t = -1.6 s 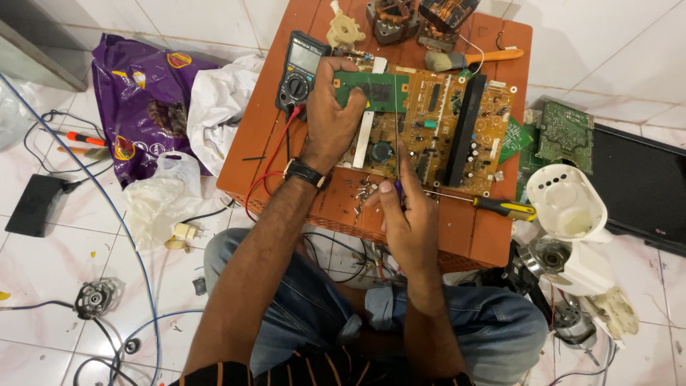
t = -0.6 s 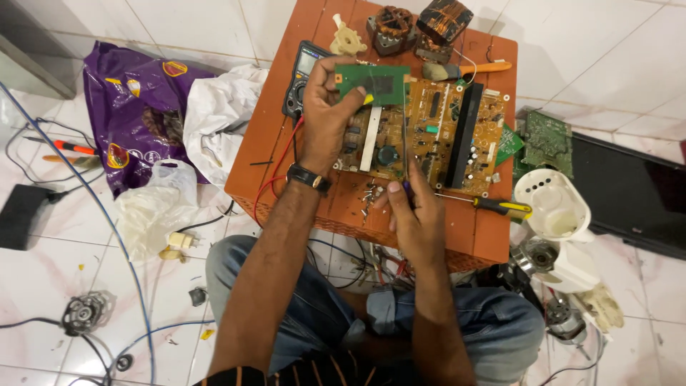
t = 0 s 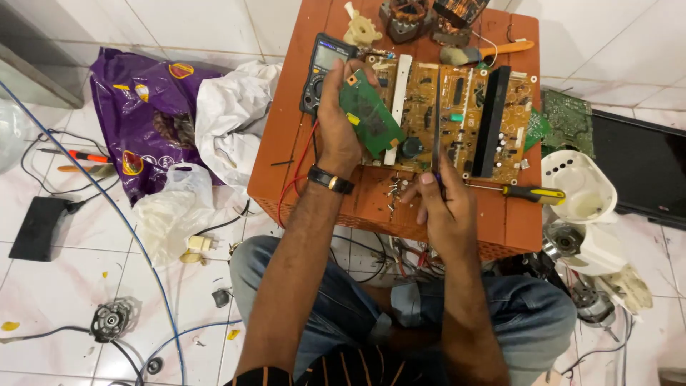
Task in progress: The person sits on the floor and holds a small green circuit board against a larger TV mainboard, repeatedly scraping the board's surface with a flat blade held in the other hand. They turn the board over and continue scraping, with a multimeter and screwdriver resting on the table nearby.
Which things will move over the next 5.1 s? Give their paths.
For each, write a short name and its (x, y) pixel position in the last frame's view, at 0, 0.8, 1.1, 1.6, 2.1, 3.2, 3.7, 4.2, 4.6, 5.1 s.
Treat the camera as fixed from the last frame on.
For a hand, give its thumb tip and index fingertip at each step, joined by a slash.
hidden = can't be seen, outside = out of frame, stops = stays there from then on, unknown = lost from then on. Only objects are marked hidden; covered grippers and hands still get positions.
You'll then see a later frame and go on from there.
small green circuit board: (371, 113) (367, 119) (367, 119) (377, 116) (394, 92) (398, 86) (395, 89) (396, 90) (395, 92) (398, 95)
knife with purple handle: (436, 150) (430, 153) (430, 154) (432, 153) (433, 156) (431, 155) (430, 154) (432, 155) (428, 153) (421, 154)
left hand: (334, 61)/(366, 83) (322, 68)/(371, 94) (321, 67)/(372, 93) (347, 69)/(375, 82) (375, 76)/(375, 67) (383, 80)/(374, 72) (386, 81)/(376, 74) (383, 81)/(374, 69) (385, 87)/(376, 75) (387, 87)/(378, 78)

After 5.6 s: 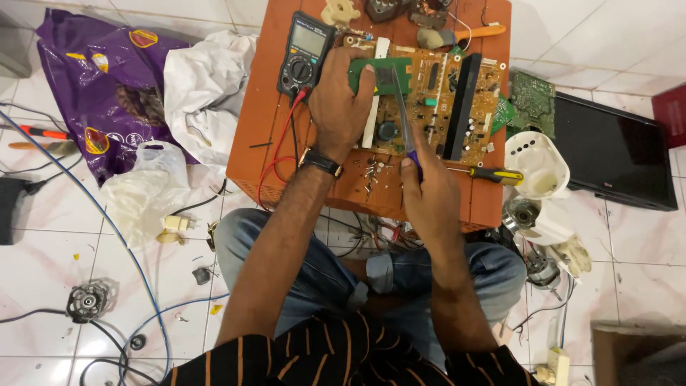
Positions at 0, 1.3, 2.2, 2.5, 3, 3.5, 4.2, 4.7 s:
knife with purple handle: (408, 144) (411, 135) (410, 139) (401, 117) (420, 140) (416, 129) (411, 92) (406, 94)
left hand: (367, 64)/(361, 55) (361, 63)/(359, 69) (362, 63)/(359, 69) (363, 62)/(360, 68) (370, 61)/(366, 64) (372, 57)/(363, 52) (363, 53)/(355, 57) (366, 57)/(358, 68)
right hand: (407, 161)/(419, 120) (409, 152)/(417, 115) (411, 159)/(420, 119) (401, 140)/(410, 99) (418, 158)/(429, 118) (413, 148)/(424, 108) (412, 100)/(419, 110) (406, 108)/(417, 103)

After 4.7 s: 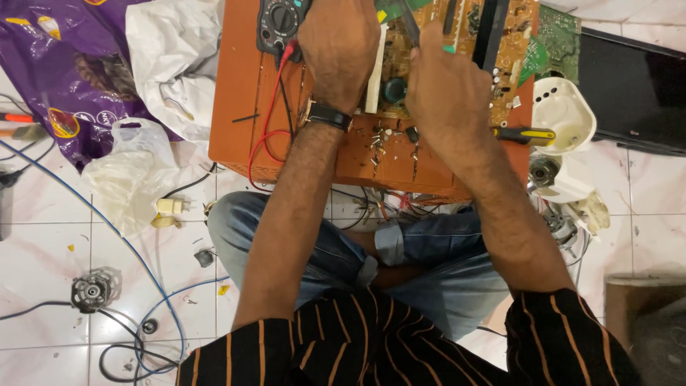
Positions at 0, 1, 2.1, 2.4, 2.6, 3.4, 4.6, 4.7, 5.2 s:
small green circuit board: (391, 6) (390, 10) (392, 16) (390, 21) (385, 20) (384, 25) hidden hidden hidden
knife with purple handle: (414, 34) (417, 57) (433, 64) (435, 85) (451, 83) (443, 58) (400, 44) (398, 32) (435, 66)
left hand: outside/(354, 6) outside/(355, 5) (366, 8)/(360, 6) (363, 7)/(355, 18) (362, 5)/(355, 22) (363, 8)/(354, 28) (359, 10)/(350, 29) (357, 15)/(349, 31) (347, 41)/(340, 54)
right hand: (415, 52)/(427, 46) (418, 78)/(433, 60) (431, 83)/(447, 77) (433, 103)/(446, 92) (448, 97)/(466, 100) (441, 75)/(454, 17) (416, 90)/(412, 34) (412, 83)/(410, 25) (435, 78)/(438, 15)

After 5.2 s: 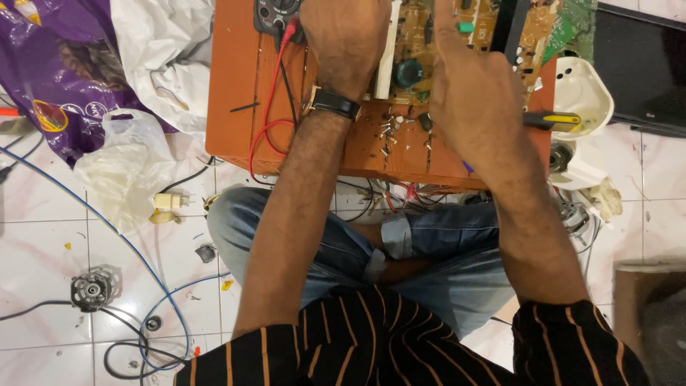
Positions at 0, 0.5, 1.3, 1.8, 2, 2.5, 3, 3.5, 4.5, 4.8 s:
knife with purple handle: (441, 48) (427, 37) (409, 17) (431, 17) (426, 30) hidden hidden hidden (416, 9) outside
left hand: (343, 24)/(337, 39) outside/(353, 6) outside outside outside outside outside outside outside outside
right hand: (441, 62)/outside (423, 40)/outside (400, 21)/outside (433, 35)/outside (432, 47)/outside (424, 35)/outside (405, 22)/outside (433, 49)/outside (405, 21)/outside (448, 10)/outside

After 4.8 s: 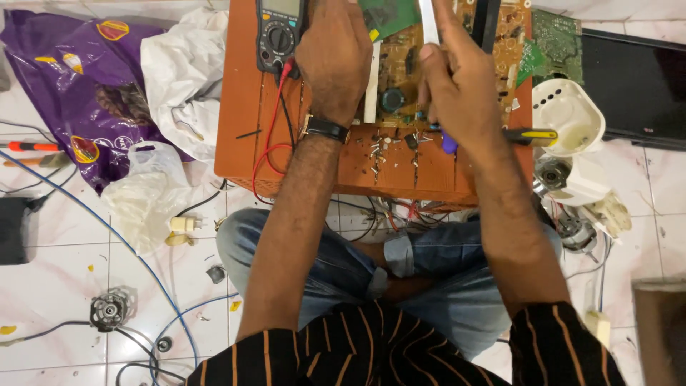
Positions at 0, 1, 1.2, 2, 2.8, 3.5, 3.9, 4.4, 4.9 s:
small green circuit board: (386, 14) outside outside outside outside stops
knife with purple handle: (431, 34) (448, 31) (449, 33) (443, 37) (441, 39) (437, 42) stops
left hand: (352, 1)/(345, 7) outside outside outside (381, 6)/outside (374, 7)/outside (375, 4)/outside (372, 8)/outside (370, 14)/outside
right hand: (425, 50)/outside (440, 53)/outside (440, 51)/outside (432, 57)/(462, 1) (430, 57)/(465, 1) (426, 59)/(456, 0) (424, 60)/(455, 6) (425, 60)/(453, 5) (423, 62)/(450, 0)

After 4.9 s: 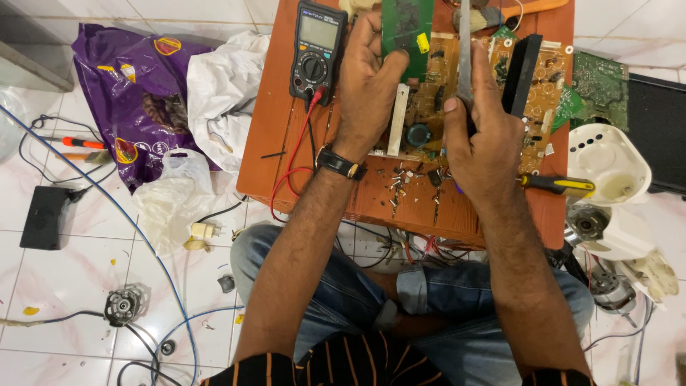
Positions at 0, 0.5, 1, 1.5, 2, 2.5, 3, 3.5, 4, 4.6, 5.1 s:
left hand: (403, 51)/(404, 24) (404, 45)/(405, 22) (405, 43)/(405, 21) (404, 41)/(403, 22) (405, 41)/(404, 19) (398, 43)/(398, 25) (395, 50)/(399, 18) (401, 46)/(396, 20) (399, 46)/(399, 28) (391, 49)/(398, 20) (397, 37)/(394, 19)

